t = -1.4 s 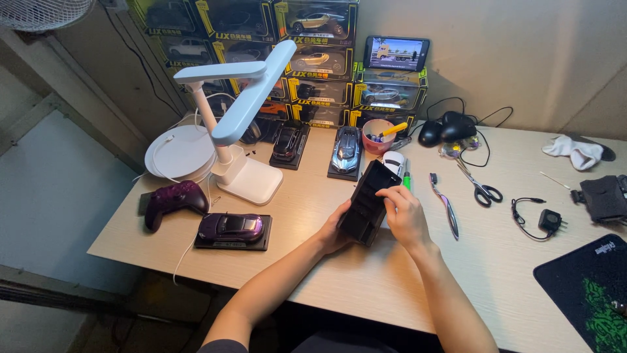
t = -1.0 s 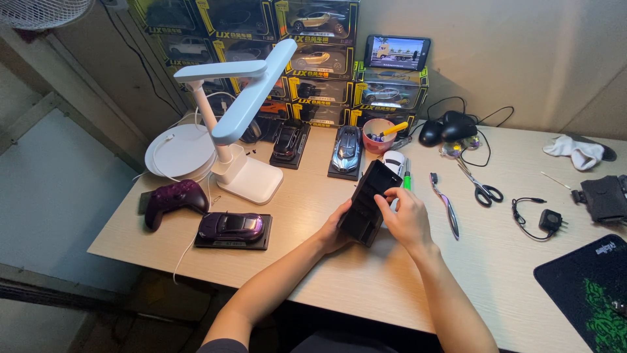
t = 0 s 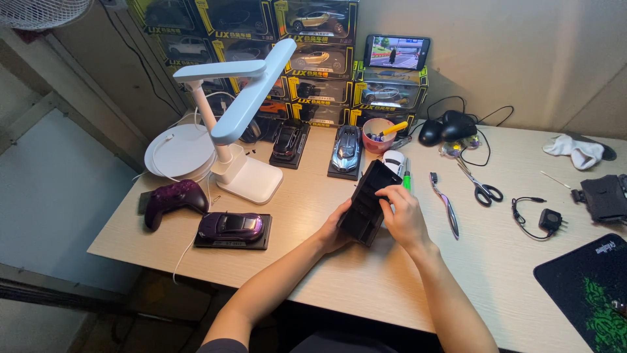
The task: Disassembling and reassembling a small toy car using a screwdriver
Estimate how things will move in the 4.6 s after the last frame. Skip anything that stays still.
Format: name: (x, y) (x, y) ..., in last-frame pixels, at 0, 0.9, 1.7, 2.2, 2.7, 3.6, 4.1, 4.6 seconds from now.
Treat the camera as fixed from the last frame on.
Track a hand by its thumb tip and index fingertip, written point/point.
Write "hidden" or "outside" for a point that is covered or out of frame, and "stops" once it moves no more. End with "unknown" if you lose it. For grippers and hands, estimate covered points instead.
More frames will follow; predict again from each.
black plastic display base: (368, 203) (369, 202) (368, 202) (368, 202) (368, 202) (367, 201) (361, 196) (343, 183)
small black twist-lock clip: hidden hidden hidden hidden hidden (382, 196) (397, 193) (395, 203)
left hand: (352, 197)/(370, 203) (352, 198)/(370, 202) (352, 196)/(371, 201) (351, 197)/(370, 202) (352, 198)/(369, 203) (349, 197)/(369, 204) (345, 189)/(368, 199) (324, 181)/(349, 189)
right hand: (382, 200)/(377, 195) (385, 198)/(379, 199) (376, 199)/(385, 192) (381, 201)/(376, 193) (375, 200)/(378, 200) (384, 199)/(380, 195) (393, 191)/(393, 187) (387, 202)/(392, 196)

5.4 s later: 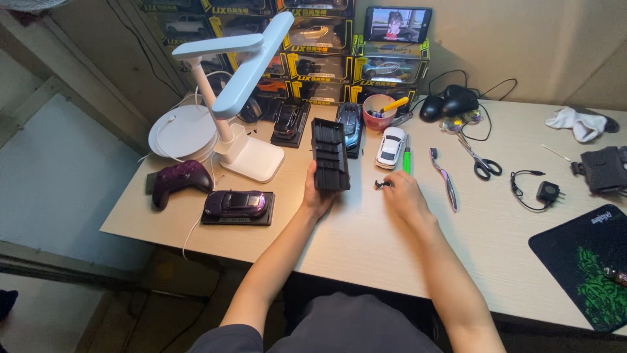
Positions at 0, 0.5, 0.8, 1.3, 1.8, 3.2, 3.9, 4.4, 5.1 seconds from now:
black plastic display base: (330, 155) (330, 154) (334, 150) (332, 157) (335, 155) (313, 157) (317, 134) stops
dark blue-purple toy car: hidden hidden hidden hidden hidden (310, 152) (316, 127) (317, 124) (341, 138)
small black twist-lock clip: (387, 183) (382, 178) (388, 168) (391, 157) stops
left hand: (312, 158)/(334, 160) (313, 156)/(333, 157) (316, 153)/(337, 155) (313, 159)/(335, 161) (318, 162)/(324, 147) (322, 172)/(303, 144) (328, 144)/(312, 118) (324, 135)/(313, 115) (326, 138)/(349, 140)
right hand: (386, 186)/(384, 180) (382, 183)/(380, 177) (385, 180)/(384, 170) (378, 195)/(386, 176) (378, 183)/(382, 168) (379, 175)/(389, 159) stops

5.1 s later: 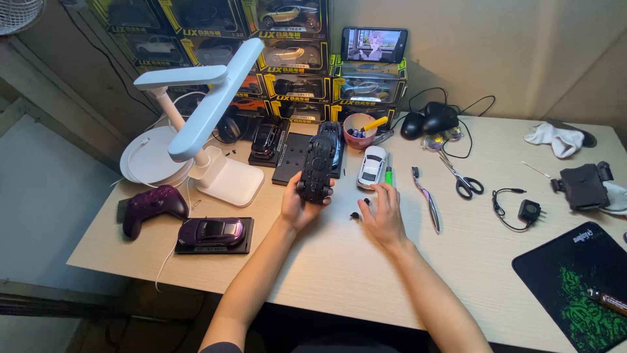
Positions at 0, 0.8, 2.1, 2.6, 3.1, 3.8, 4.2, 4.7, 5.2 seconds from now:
dark blue-purple toy car: (316, 169) (323, 186) (320, 187) (320, 187) (321, 185) (322, 185) (322, 188) (317, 186) (327, 191)
green-handled screwdriver: (388, 176) (388, 176) (331, 205) (334, 208) (338, 212) (358, 191) (353, 193) (363, 187) (368, 183)
left hand: (301, 169)/(325, 171) (309, 180)/(335, 186) (307, 181)/(331, 188) (306, 182)/(333, 190) (311, 183)/(320, 180) (311, 181)/(330, 184) (315, 184)/(329, 185) (305, 182)/(329, 186) (317, 188)/(337, 187)
right hand: (359, 201)/(370, 187) (386, 202)/(399, 189) (349, 202)/(351, 198) (350, 203)/(351, 202) (354, 209)/(360, 215) (378, 191)/(379, 185) (373, 192)/(374, 187) (385, 189)/(386, 183) (391, 186)/(392, 179)

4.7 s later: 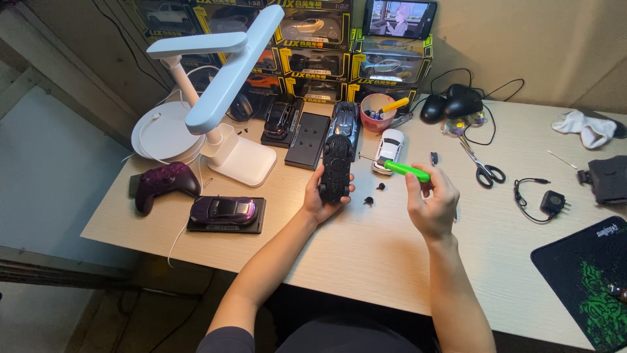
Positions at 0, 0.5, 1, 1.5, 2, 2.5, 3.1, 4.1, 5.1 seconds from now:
dark blue-purple toy car: (335, 169) (346, 174) (347, 176) (349, 179) stops
left hand: (323, 164)/(347, 169) (335, 170)/(356, 170) (341, 173)/(355, 170) (352, 181)/(355, 179) stops
right hand: (412, 173)/(413, 166) (418, 170)/(419, 163) (417, 169)/(419, 164) (426, 167)/(418, 170) (417, 173)/(417, 169) (418, 170)/(414, 170) (426, 169)/(429, 161) (433, 169)/(434, 163) (421, 172)/(437, 157)

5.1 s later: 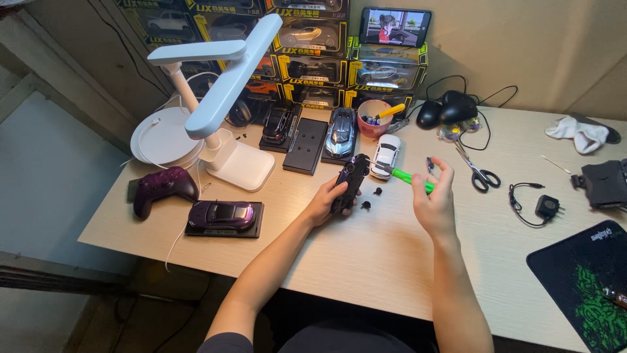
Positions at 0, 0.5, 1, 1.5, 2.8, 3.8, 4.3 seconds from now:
green-handled screwdriver: (404, 176) (405, 177) (406, 176) (406, 176) (396, 199) (393, 194) (397, 191)
left hand: (348, 183)/(354, 183) (349, 182)/(354, 182) (350, 182)/(355, 182) (349, 182)/(355, 182) (358, 206)/(354, 172) stops
right hand: (418, 176)/(433, 162) (425, 172)/(430, 163) (411, 179)/(436, 160) (418, 176)/(435, 160) (395, 188)/(374, 176) (377, 186)/(373, 183) (379, 180)/(374, 181)

